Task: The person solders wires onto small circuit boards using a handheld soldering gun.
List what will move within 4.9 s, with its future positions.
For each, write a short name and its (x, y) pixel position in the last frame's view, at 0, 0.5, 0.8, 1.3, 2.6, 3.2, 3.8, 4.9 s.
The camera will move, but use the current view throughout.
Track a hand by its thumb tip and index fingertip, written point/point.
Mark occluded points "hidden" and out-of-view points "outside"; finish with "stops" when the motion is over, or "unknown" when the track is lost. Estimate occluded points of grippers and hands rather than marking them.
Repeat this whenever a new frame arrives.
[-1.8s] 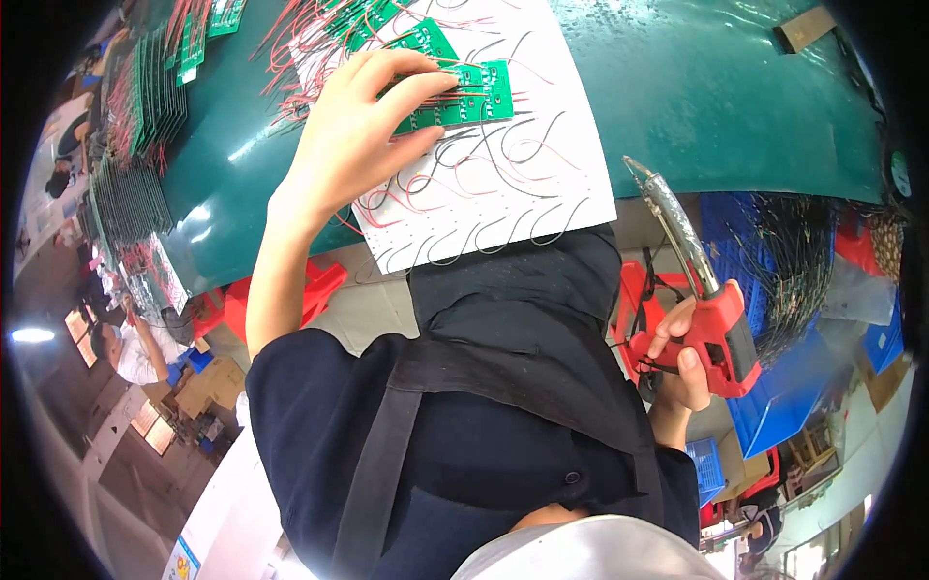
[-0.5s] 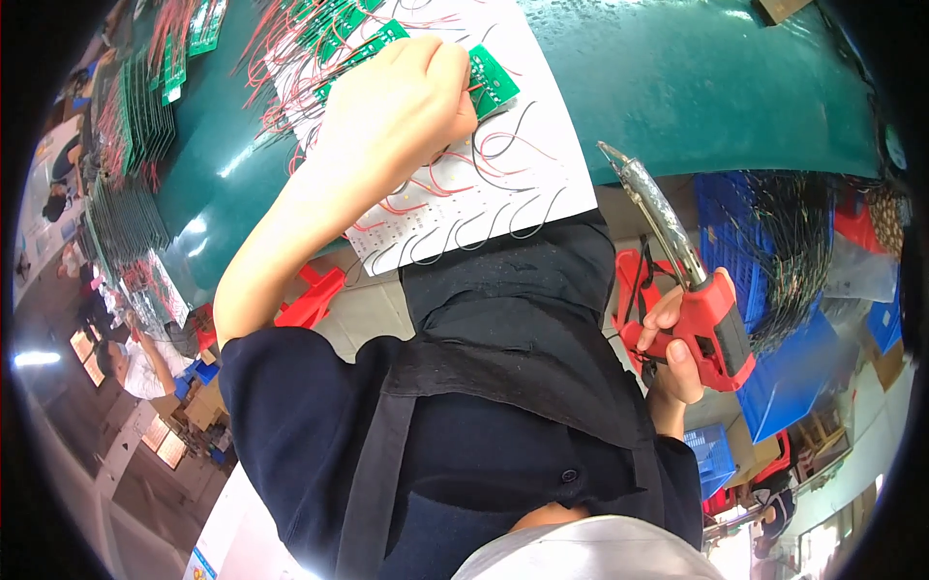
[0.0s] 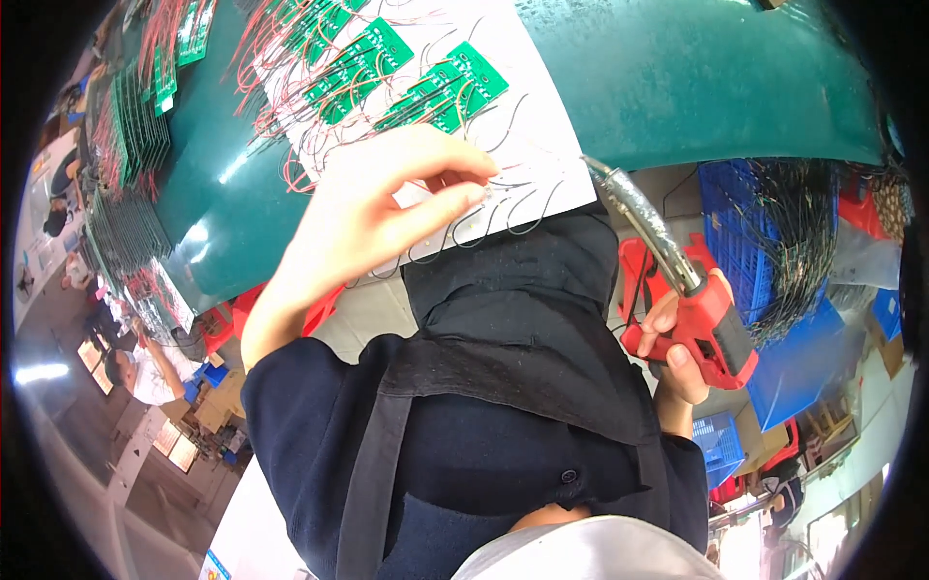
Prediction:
red soldering gun: (700, 304) (665, 296) (653, 287) (676, 296) (668, 317) (654, 326) (625, 317) (656, 321)
white LED panel with wires: (464, 133) (464, 133) (464, 133) (464, 133) (446, 148) (471, 143) stops
left hand: (468, 191)/(484, 167) (501, 179)/(495, 169) (500, 182)/(494, 171) (497, 178)/(491, 167) (408, 102)/(405, 108) (425, 204)/(433, 184) (449, 202)/(441, 197) (414, 124)/(405, 118)
right hand: (680, 350)/(670, 303) (642, 344)/(666, 260) (636, 335)/(657, 260) (644, 345)/(674, 257) (635, 353)/(670, 268) (623, 371)/(635, 295) (600, 360)/(629, 278) (620, 366)/(664, 269)

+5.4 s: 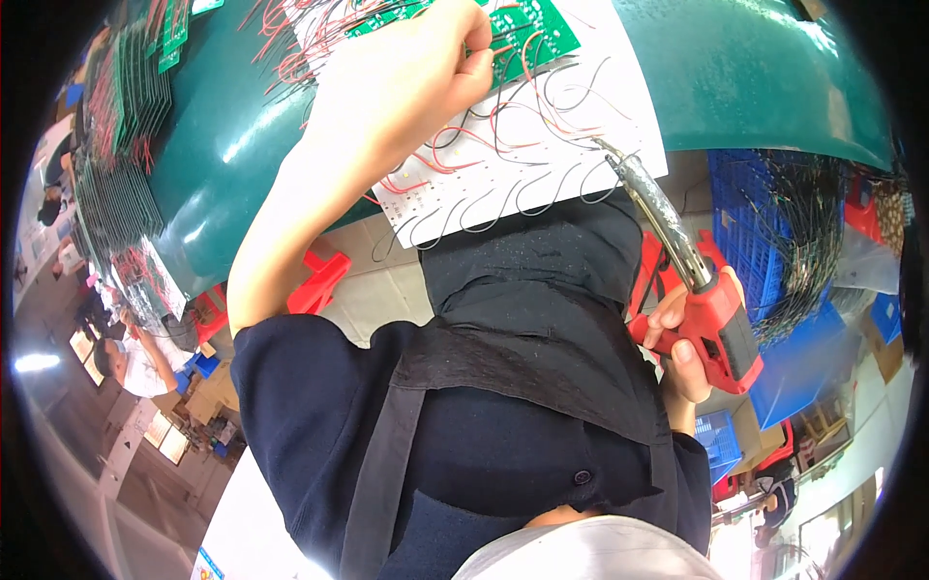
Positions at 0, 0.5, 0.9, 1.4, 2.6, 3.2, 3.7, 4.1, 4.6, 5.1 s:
red soldering gun: (710, 304) (694, 304) (675, 293) (669, 292) (702, 303) (659, 301) (643, 299) (675, 300) (686, 301) (682, 296)
left hand: (479, 66)/(466, 58) (490, 169)/(500, 146) (511, 160)/(501, 155) (513, 153)/(500, 151) (429, 103)/(425, 93) (465, 191)/(462, 183) (465, 186)/(460, 186) (464, 185)/(457, 184) (446, 88)/(433, 79) (463, 68)/(444, 61)
right hand: (685, 342)/(684, 300) (667, 351)/(694, 256) (650, 337)/(676, 255) (644, 334)/(670, 257) (663, 342)/(708, 248) (638, 352)/(660, 259) (630, 345)/(643, 263) (643, 350)/(674, 254) (657, 341)/(659, 297) (648, 342)/(686, 244)

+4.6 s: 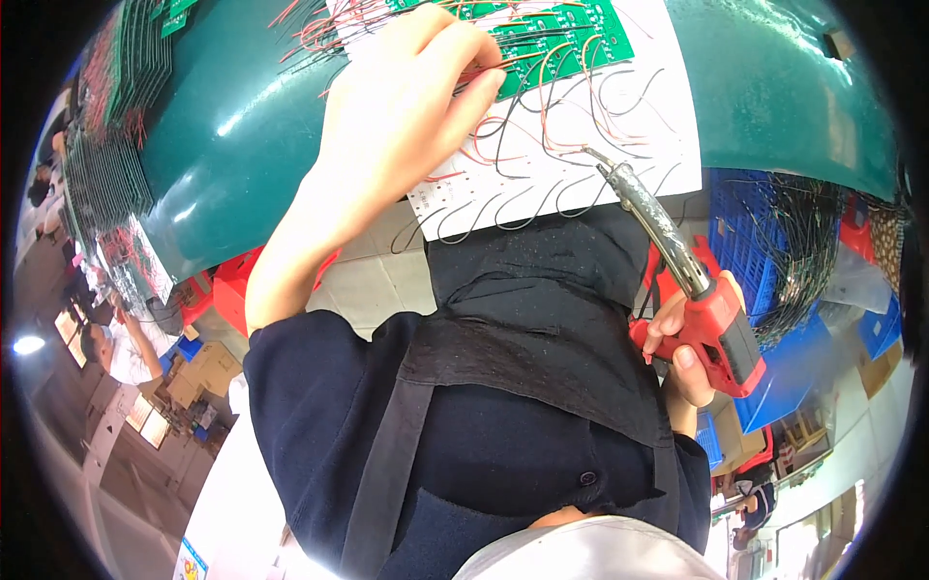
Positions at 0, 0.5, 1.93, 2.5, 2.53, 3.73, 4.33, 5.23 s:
red soldering gun: (711, 310) (704, 305) (666, 299) (681, 306) (688, 307) hidden (695, 310) (659, 308)
left hand: (512, 72)/(501, 60) (527, 55)/(506, 45) (486, 163)/(485, 156) (486, 159)/(488, 155) (487, 159)/(488, 155) (432, 117)/(440, 100) (453, 92)/(449, 81) (446, 186)/(448, 179)
right hand: (685, 347)/(683, 304) (674, 347)/(708, 256) (646, 342)/(669, 262) (652, 349)/(686, 260) (660, 353)/(696, 259) unknown

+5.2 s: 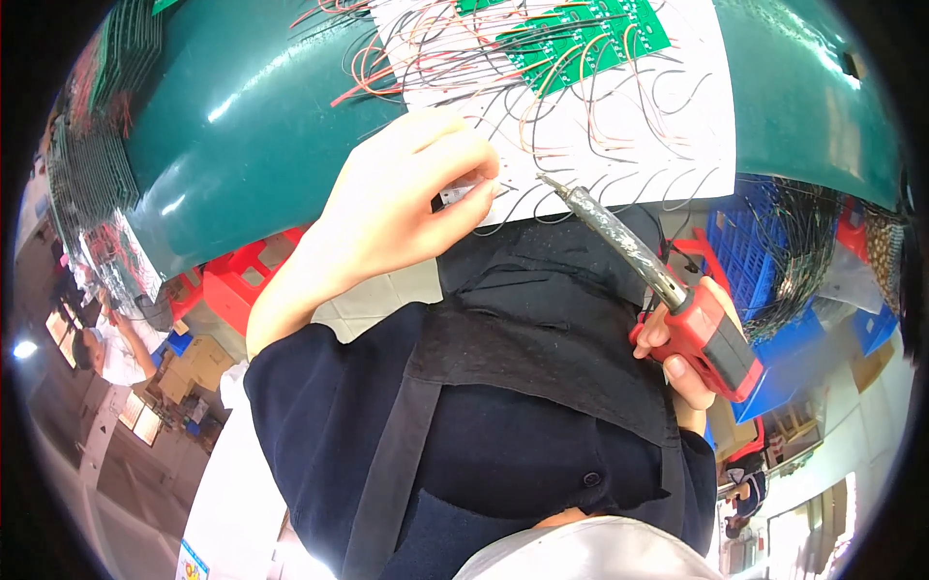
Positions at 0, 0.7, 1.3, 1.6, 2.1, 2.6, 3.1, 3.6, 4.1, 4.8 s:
red soldering gun: (691, 312) (656, 305) (700, 312) (713, 310) (710, 311) (672, 305) (653, 300) (639, 294) (623, 296) (772, 249)
white LED panel with wires: (572, 110) (572, 110) (572, 110) (572, 110) (572, 110) (572, 110) (572, 110) (572, 110) (572, 110) (567, 91)
left hand: (480, 181)/(485, 174) (475, 181)/(477, 174) (475, 179)/(479, 174) (473, 170)/(477, 162) (450, 102)/(451, 81) (462, 180)/(482, 159) (444, 170)/(447, 168) (442, 165)/(441, 163) unknown
right hand: (669, 367)/(693, 269) (643, 352)/(655, 272) (672, 363)/(698, 260) (684, 363)/(721, 252) (683, 360)/(723, 251) (647, 363)/(677, 253) (634, 348)/(652, 259) (623, 341)/(635, 257) (608, 340)/(634, 255) (743, 297)/(771, 190)

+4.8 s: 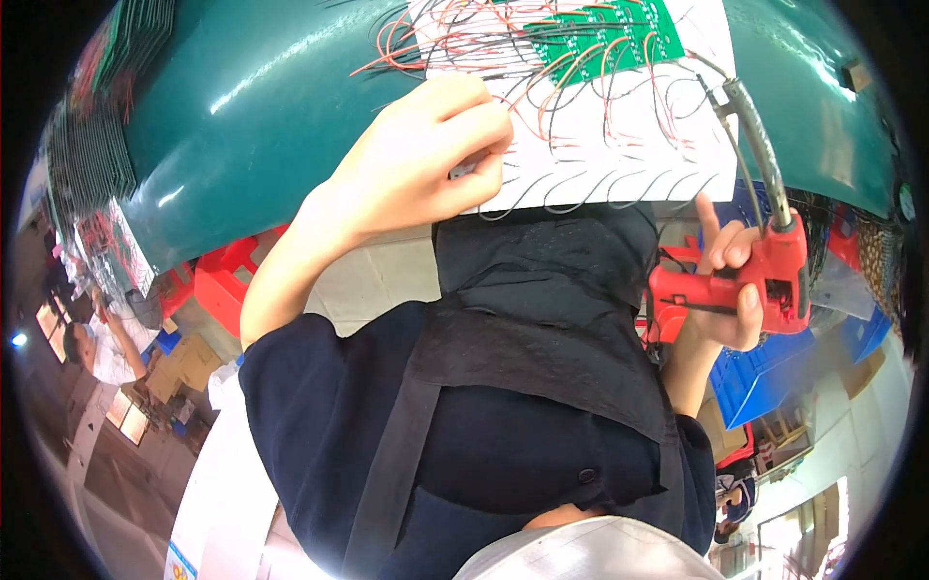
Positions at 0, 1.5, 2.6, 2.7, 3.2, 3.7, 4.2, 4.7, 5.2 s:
red soldering gun: (778, 254) (738, 283) (745, 286) (738, 286) (685, 278) (696, 281) (666, 279) (716, 275) (801, 229)
green circuit board panel with red and black wires: (605, 41) (605, 41) (605, 41) (605, 41) (605, 41) (605, 41) (598, 12) (602, 18) (615, 6)
white LED panel with wires: (584, 99) (623, 71) (602, 73) (602, 73) (602, 73) (602, 73) (602, 73) (602, 73) (566, 84)
left hand: (488, 150)/(491, 146) (550, 108)/(553, 101) (513, 75)/(522, 55) (492, 116)/(515, 94) (483, 135)/(488, 119) (445, 113)/(439, 99) (438, 145)/(443, 130) (426, 143)/(428, 135) (303, 76)/(325, 57)
right hand: (752, 299)/(776, 199) (706, 318)/(730, 232) (720, 320)/(724, 255) (714, 322)/(716, 257) (664, 332)/(678, 238) (671, 329)/(656, 278) (645, 333)/(650, 253) (692, 328)/(709, 214) (778, 272)/(804, 174)

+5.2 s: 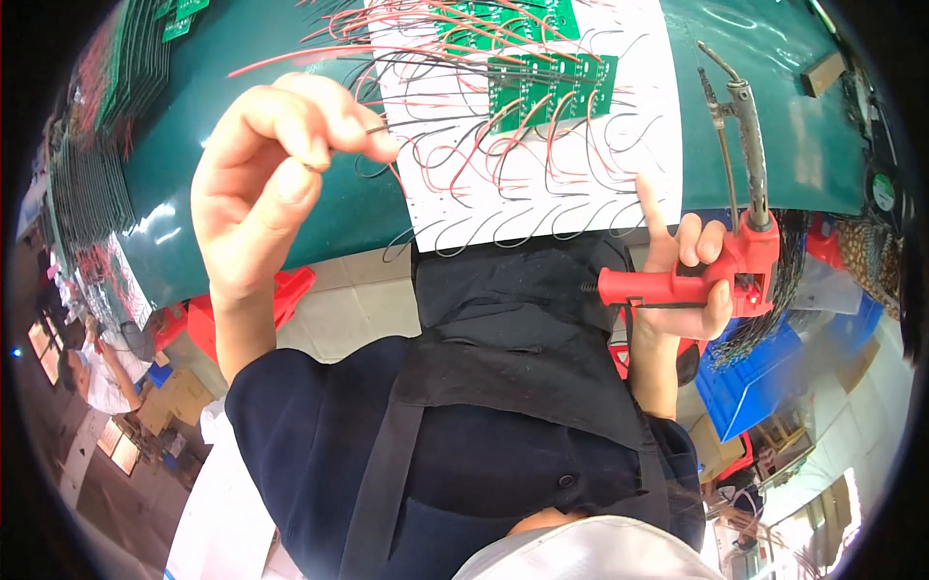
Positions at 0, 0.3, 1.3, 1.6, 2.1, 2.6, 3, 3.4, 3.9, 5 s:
red soldering gun: (749, 254) (747, 249) (761, 227) (759, 220) (651, 293) (618, 295) (611, 301) (686, 299) (690, 305) (650, 305)
green circuit board panel with red and black wires: (550, 90) (532, 97) (531, 87) (515, 75) stops
white LED panel with wires: (530, 138) (527, 139) (535, 126) (526, 123) (535, 118) stops
left hand: (305, 180)/(319, 161) (355, 199)/(350, 193) (264, 168)/(275, 129) (306, 184)/(307, 172) (411, 194)/(408, 183) (434, 209)/(424, 204) (434, 209)/(426, 203) (427, 209)/(421, 202) (448, 76)/(446, 70) (396, 219)/(409, 204)
right hand: (726, 297)/(752, 201) (725, 283)/(755, 191) (739, 261)/(762, 175) (739, 257)/(748, 177) (634, 350)/(646, 242) (607, 348)/(611, 264) (606, 353)/(612, 267) (664, 351)/(684, 240) (666, 351)/(669, 273) (632, 359)/(651, 251)

